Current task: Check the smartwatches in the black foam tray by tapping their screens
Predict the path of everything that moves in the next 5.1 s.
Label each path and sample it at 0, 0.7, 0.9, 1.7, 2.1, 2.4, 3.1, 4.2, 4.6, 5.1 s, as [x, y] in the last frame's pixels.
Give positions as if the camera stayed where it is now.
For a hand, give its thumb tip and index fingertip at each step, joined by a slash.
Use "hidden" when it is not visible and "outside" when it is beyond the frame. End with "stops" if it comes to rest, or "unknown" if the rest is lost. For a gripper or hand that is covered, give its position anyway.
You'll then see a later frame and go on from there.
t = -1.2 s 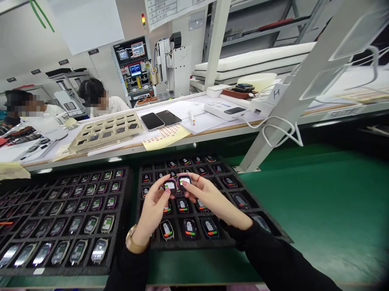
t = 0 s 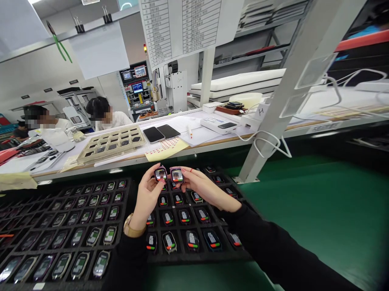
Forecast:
purple smartwatch: [160, 174] [159, 175] [161, 177] [162, 182] [160, 183] [157, 184] [137, 193] [155, 178] [160, 171] [163, 168]
purple smartwatch: [177, 175] [178, 175] [179, 176] [177, 179] [176, 180] [174, 183] [159, 177] hidden hidden hidden
left hand: [166, 179]/[160, 165] [165, 179]/[159, 166] [162, 178]/[160, 169] [169, 187]/[163, 173] [161, 187]/[159, 174] [157, 185]/[156, 176] [144, 199]/[135, 181] [162, 186]/[154, 164] [162, 182]/[158, 158] [165, 178]/[161, 155]
right hand: [179, 171]/[170, 169] [178, 179]/[171, 170] [179, 176]/[172, 172] [177, 182]/[170, 173] [174, 188]/[171, 170] [172, 192]/[168, 177] [156, 179]/[156, 177] [161, 183]/[153, 166] [168, 176]/[158, 158] [170, 177]/[161, 156]

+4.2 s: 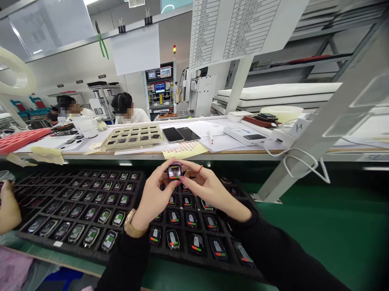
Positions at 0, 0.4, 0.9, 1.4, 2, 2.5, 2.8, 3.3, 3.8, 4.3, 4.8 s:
purple smartwatch: [174, 171] [180, 167] [184, 164] [184, 165] [185, 169] [185, 171] [176, 169] [162, 173] [162, 172] [165, 173] [165, 173]
left hand: [180, 181]/[174, 159] [180, 177]/[180, 154] [183, 173]/[184, 152] [184, 174]/[183, 152] [185, 177]/[184, 156] [185, 179]/[185, 158] [178, 178]/[175, 160] [166, 173]/[163, 170] [166, 173]/[161, 167] [169, 200]/[159, 187] [163, 237]/[152, 218]
right hand: [180, 177]/[173, 160] [188, 171]/[179, 154] [190, 173]/[182, 152] [189, 173]/[183, 153] [189, 175]/[181, 157] [192, 173]/[181, 159] [198, 183]/[190, 165] [280, 218]/[269, 209] [320, 252]/[309, 245] [313, 246]/[290, 239] [292, 257]/[284, 238]

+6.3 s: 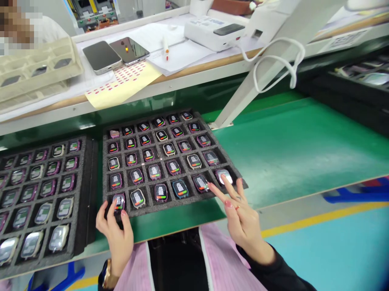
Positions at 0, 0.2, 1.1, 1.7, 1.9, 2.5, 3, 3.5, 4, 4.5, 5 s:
left hand: [124, 212]/[116, 201] [124, 212]/[116, 200] [118, 222]/[114, 211] [116, 217]/[112, 205] [117, 214]/[104, 201] [118, 214]/[103, 201] [118, 213]/[104, 200] [118, 213]/[105, 199] stops
right hand: [224, 204]/[207, 188] [220, 201]/[203, 186] [148, 216]/[133, 208] [147, 204]/[133, 198] [146, 196]/[137, 191] [142, 200]/[139, 190] [137, 205]/[136, 191] [189, 179]/[176, 167] [188, 183]/[174, 171] [190, 181]/[176, 171] [224, 169]/[216, 158]

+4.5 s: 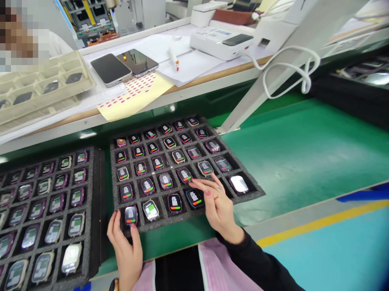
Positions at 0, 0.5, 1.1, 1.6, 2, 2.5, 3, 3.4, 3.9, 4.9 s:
left hand: [133, 226]/[118, 211] [132, 225]/[119, 211] [133, 225]/[120, 210] [132, 225]/[119, 211] [132, 225]/[120, 210] [132, 226]/[119, 211] [131, 226]/[119, 212] [131, 227]/[119, 212] [129, 228]/[119, 213] [127, 232]/[117, 217]
right hand: [208, 192]/[193, 182] [243, 177]/[231, 165] [237, 177]/[231, 163] [241, 179]/[231, 170] [236, 177]/[237, 163] [203, 170]/[206, 144] [195, 173]/[195, 150] [189, 174]/[183, 159] [189, 174]/[183, 165] [121, 144]/[122, 149]

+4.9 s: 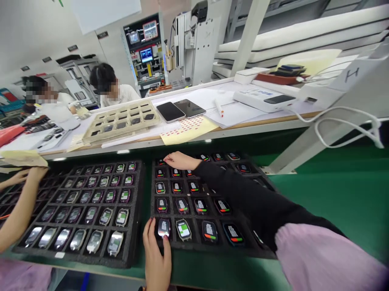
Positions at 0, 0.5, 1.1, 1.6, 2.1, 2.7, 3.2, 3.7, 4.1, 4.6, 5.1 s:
purple smartwatch: [161, 162] [160, 160] [164, 159] [186, 192] stops
right hand: [167, 160]/[165, 165] [156, 159]/[158, 158] [162, 155]/[165, 160] [184, 181]/[185, 189] [211, 177]/[205, 180] [301, 177]/[288, 172] [319, 177]/[305, 170] [317, 188]/[290, 170] [296, 180]/[287, 177] [218, 169]/[211, 151] [199, 170]/[189, 155]

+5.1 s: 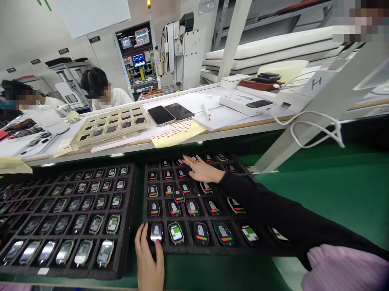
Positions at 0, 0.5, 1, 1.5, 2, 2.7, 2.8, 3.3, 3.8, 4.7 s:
right hand: [191, 172]/[181, 157] [190, 169]/[181, 161] [189, 172]/[178, 161] [195, 180]/[183, 171] [209, 194]/[192, 180] [185, 228]/[176, 208] [185, 230]/[175, 209] [197, 241]/[181, 222] [200, 230]/[190, 209] [197, 231]/[196, 204]

